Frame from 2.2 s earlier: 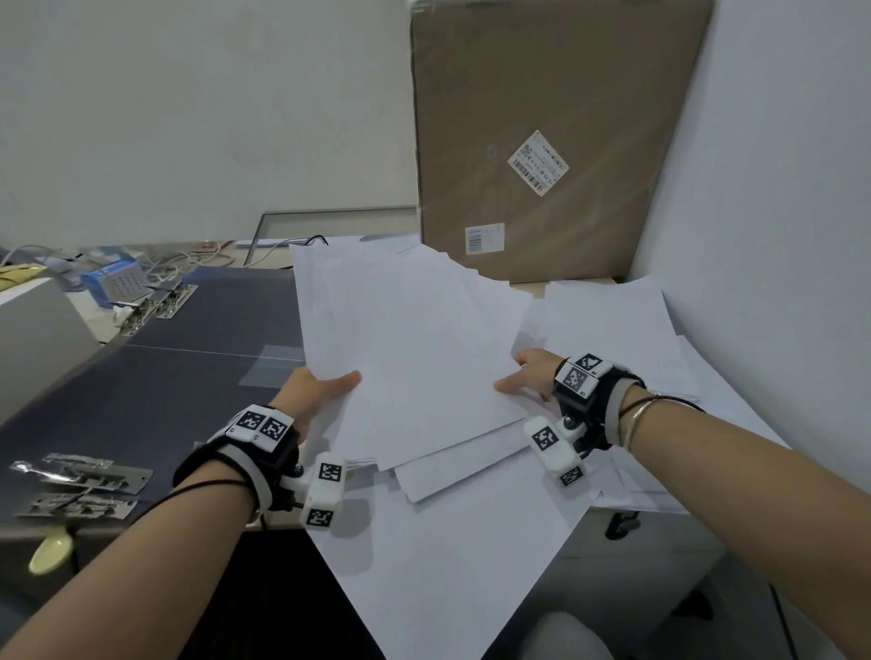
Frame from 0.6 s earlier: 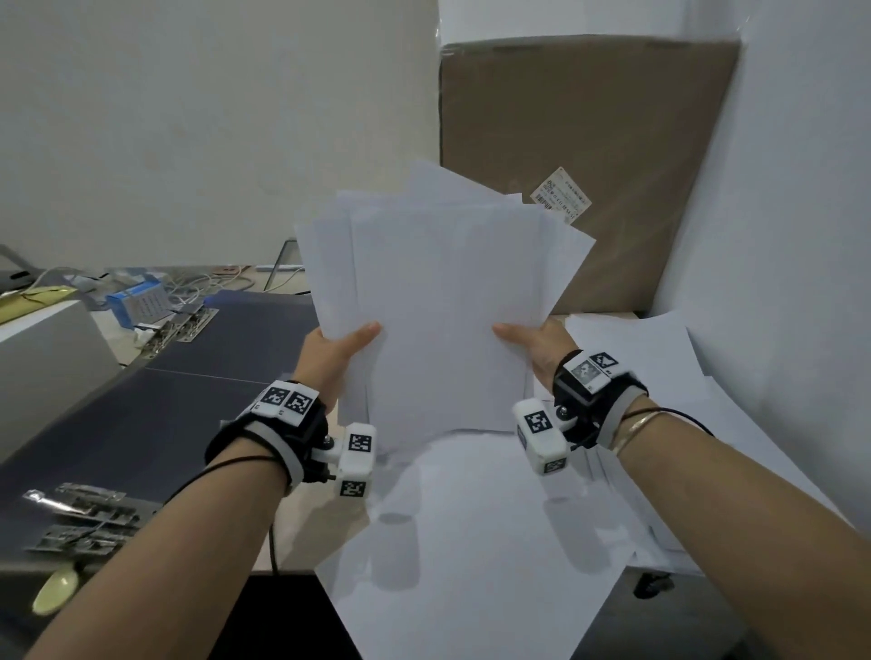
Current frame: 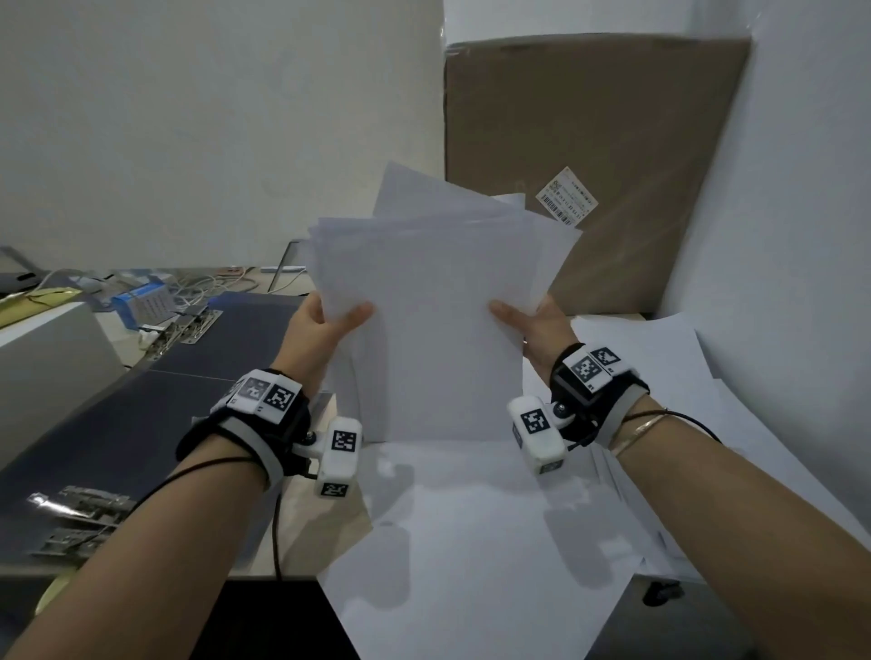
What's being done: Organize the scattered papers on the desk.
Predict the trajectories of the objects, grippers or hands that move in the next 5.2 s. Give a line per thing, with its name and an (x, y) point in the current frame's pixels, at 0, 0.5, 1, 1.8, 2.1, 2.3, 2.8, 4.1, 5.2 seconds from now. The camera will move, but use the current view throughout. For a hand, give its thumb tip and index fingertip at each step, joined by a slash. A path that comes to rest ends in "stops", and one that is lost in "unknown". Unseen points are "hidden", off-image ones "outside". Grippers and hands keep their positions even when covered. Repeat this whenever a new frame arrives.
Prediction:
main stack of white papers: (435, 324) (424, 327) (421, 317) (427, 317) (432, 293) (454, 304) (602, 394) (430, 453) (442, 497)
large loose white sheet: (476, 544) (476, 544) (476, 544) (476, 544) (476, 544) (476, 544) (478, 607) (436, 593) outside
left hand: (372, 305)/(362, 289) (382, 349)/(381, 339) (382, 344)/(375, 334) (394, 338)/(384, 330) (395, 324)/(390, 327) (404, 339)/(406, 330) (454, 520)/(436, 465) (370, 465)/(371, 443) (386, 501)/(365, 470)
right hand: (487, 305)/(497, 286) (470, 332)/(471, 325) (457, 333)/(467, 327) (462, 354)/(474, 334) (486, 338)/(484, 330) (520, 341)/(518, 330) (684, 441)/(686, 424) (532, 474)/(538, 453) (523, 504)/(550, 453)

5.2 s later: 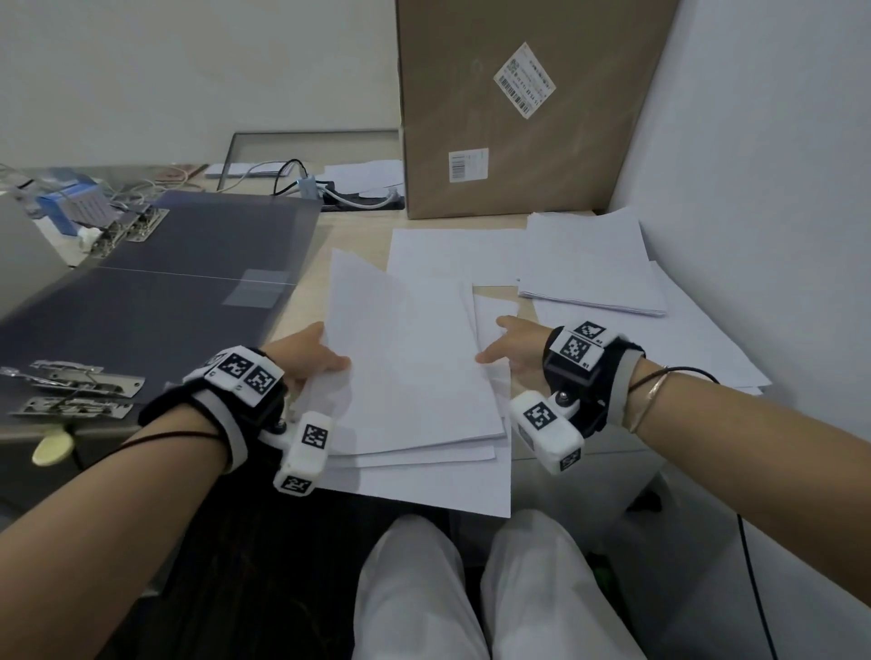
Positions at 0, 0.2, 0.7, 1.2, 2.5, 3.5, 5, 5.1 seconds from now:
main stack of white papers: (406, 361) (429, 357) (426, 371) (412, 252) (343, 244) (380, 323) (405, 297) (398, 261)
large loose white sheet: (429, 486) (427, 489) (436, 500) (433, 425) hidden hidden hidden hidden
single white sheet: (456, 256) (456, 256) (456, 256) (456, 256) (456, 256) (482, 321) hidden hidden
left hand: (354, 363)/(333, 344) (381, 363)/(367, 340) (369, 351)/(372, 361) (349, 275)/(354, 239) (316, 266)/(313, 265) (340, 330)/(334, 331) (351, 314)/(354, 295) (346, 286)/(350, 266)
right hand: (477, 360)/(502, 322) (489, 358)/(505, 325) (482, 356)/(504, 331) (480, 275)/(484, 273) (459, 255)/(463, 254) (497, 328)/(496, 314) (460, 314)/(497, 287) (461, 279)/(485, 262)

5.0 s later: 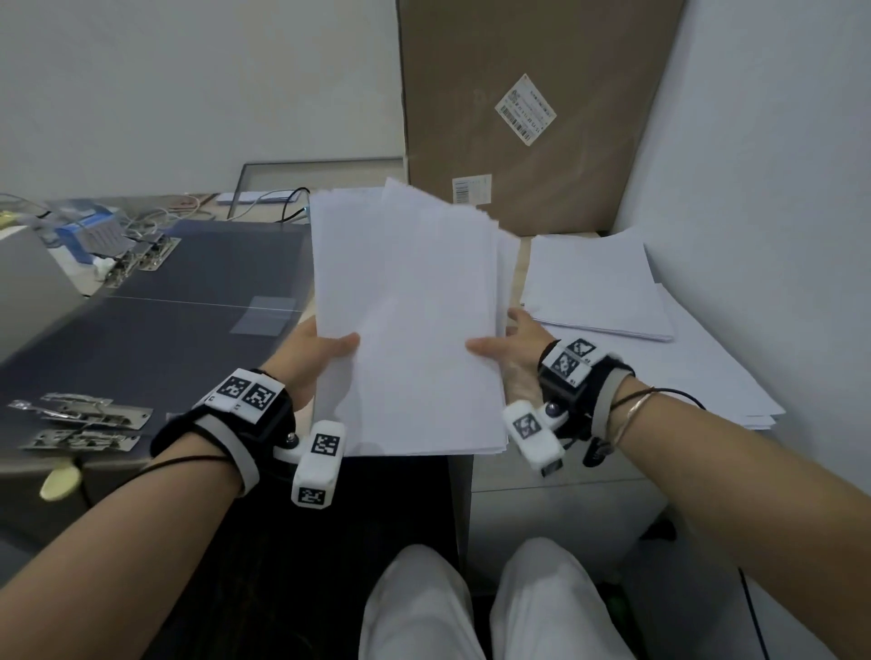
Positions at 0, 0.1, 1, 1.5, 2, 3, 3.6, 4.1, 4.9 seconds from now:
main stack of white papers: (410, 327) (402, 292) (405, 247) (478, 255) (592, 272) (594, 289) (576, 276) (562, 282) (618, 348)
fanned pile of white papers: (687, 370) (687, 370) (687, 370) (687, 370) (687, 370) (687, 370) (687, 370) (687, 370) (740, 343)
left hand: (355, 344)/(359, 325) (351, 317)/(354, 297) (373, 294)/(366, 282) (429, 292)/(433, 283) (536, 300)/(536, 292) (553, 281)/(532, 292) (531, 269)/(525, 266) (510, 299)/(516, 290) (570, 356)/(562, 346)
right hand: (464, 343)/(501, 314) (465, 309)/(489, 290) (453, 326)/(456, 306) (547, 293)/(549, 287) (659, 305)/(658, 302) (637, 319)/(641, 314) (644, 314)/(650, 309) (714, 353)/(729, 334) (737, 395)/(734, 391)

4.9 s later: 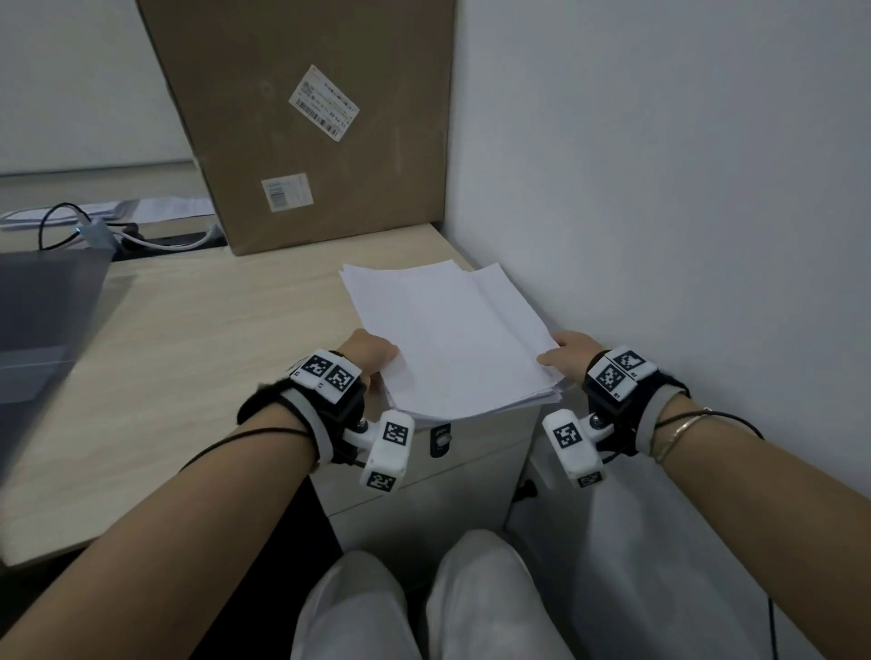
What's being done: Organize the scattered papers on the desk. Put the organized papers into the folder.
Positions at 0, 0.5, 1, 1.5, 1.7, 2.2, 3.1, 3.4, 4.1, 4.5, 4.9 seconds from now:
main stack of white papers: (442, 337) (448, 336) (412, 342) (387, 341) (390, 352) (405, 347) (344, 282) (341, 297) (336, 263) (333, 298) (324, 260)
fanned pile of white papers: (517, 320) (526, 322) (480, 330) hidden hidden hidden hidden hidden hidden hidden hidden
left hand: (398, 354)/(391, 346) (406, 347)/(397, 345) (358, 368)/(360, 368) (366, 383)/(369, 379) (384, 396)/(391, 393) (283, 334)/(227, 342) (215, 301)/(210, 271) (222, 295)/(232, 263) (240, 260)/(221, 222) (243, 288)/(236, 261) (237, 252)/(229, 240)
right hand: (543, 362)/(544, 358) (543, 378)/(533, 354) (499, 381)/(491, 359) (479, 357)/(476, 386) (446, 380)/(444, 379) (487, 386)/(480, 357) (446, 307)/(440, 280) (423, 308)/(429, 287) (412, 276)/(420, 262) (401, 286)/(407, 270) (392, 267)/(399, 259)

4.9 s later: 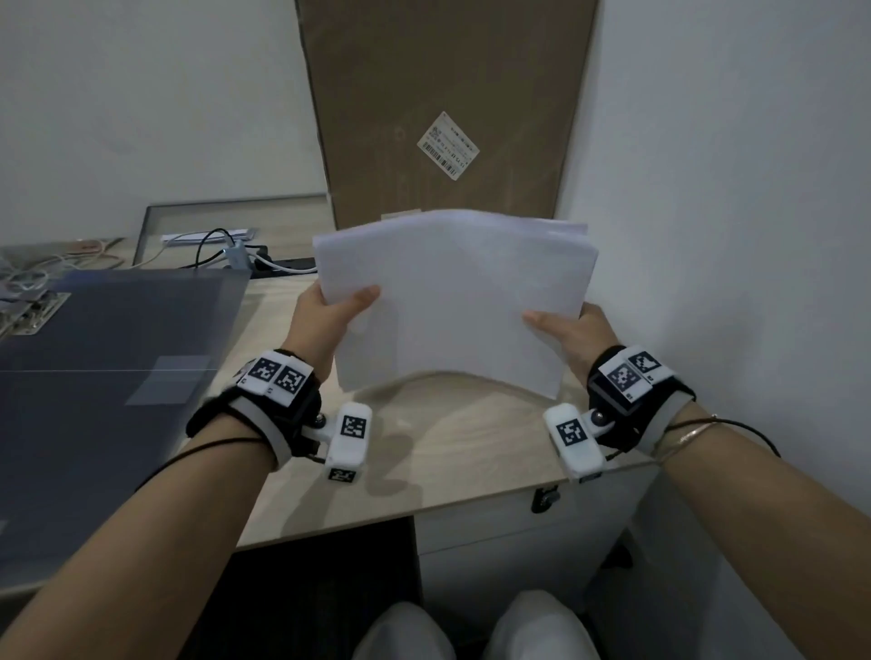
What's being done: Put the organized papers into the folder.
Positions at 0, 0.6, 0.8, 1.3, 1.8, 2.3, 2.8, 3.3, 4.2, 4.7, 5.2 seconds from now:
main stack of white papers: (453, 302) (444, 320) (444, 315) (493, 291) (479, 342) (506, 352) (490, 277) (464, 265) (462, 266) stops
left hand: (377, 290)/(368, 277) (375, 333)/(367, 327) (380, 332)/(364, 332) (439, 326)/(447, 338) (443, 380)/(455, 347) (463, 379)/(481, 353) (435, 326)/(443, 279) (424, 277)/(418, 271) (428, 280)/(420, 265) (430, 304)/(419, 290) (425, 294)/(413, 292)
right hand: (521, 314)/(527, 306) (504, 353)/(514, 343) (511, 351)/(520, 338) (519, 356)/(515, 354) (559, 367)/(560, 367) (585, 389)/(579, 374) (547, 310)/(541, 296) (506, 292)/(508, 286) (571, 243)/(513, 259) (489, 322)/(511, 301) (512, 324)/(515, 311)

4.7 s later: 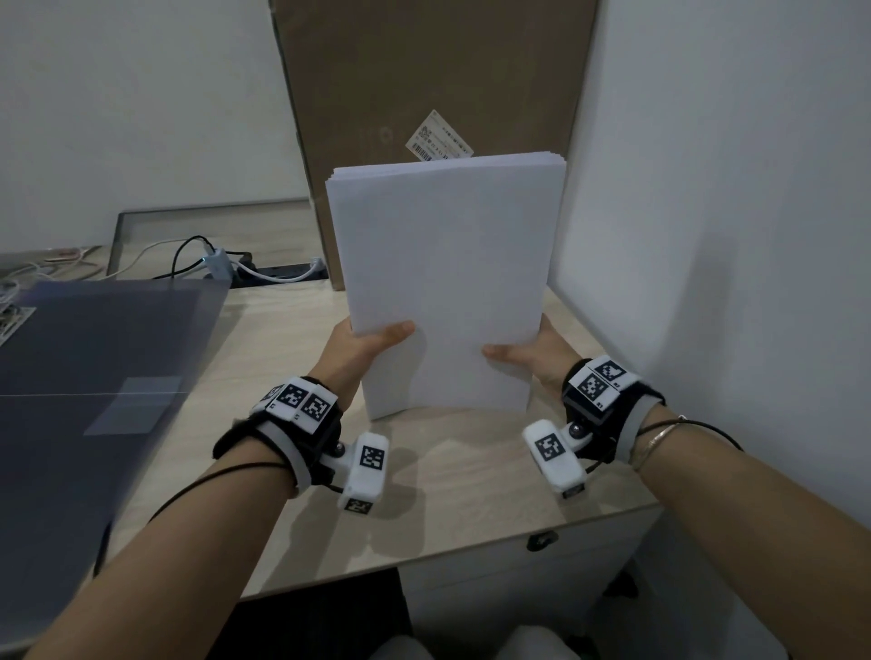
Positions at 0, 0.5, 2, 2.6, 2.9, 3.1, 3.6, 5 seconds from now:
main stack of white papers: (446, 286) (444, 286) (429, 348) (410, 341) (416, 346) (415, 337) (421, 322) (412, 292)
left hand: (413, 327)/(403, 308) (408, 315)/(396, 312) (302, 307)/(236, 276) (325, 314)/(304, 286) (336, 331)/(331, 297) (332, 314)/(318, 296) (334, 311)/(320, 308) (371, 334)/(364, 328)
right hand: (479, 346)/(506, 318) (505, 345)/(510, 330) (524, 349)/(520, 328) (490, 325)/(491, 300) (488, 362)/(493, 332) (479, 337)/(494, 322) (507, 320)/(506, 309) (462, 362)/(464, 338)

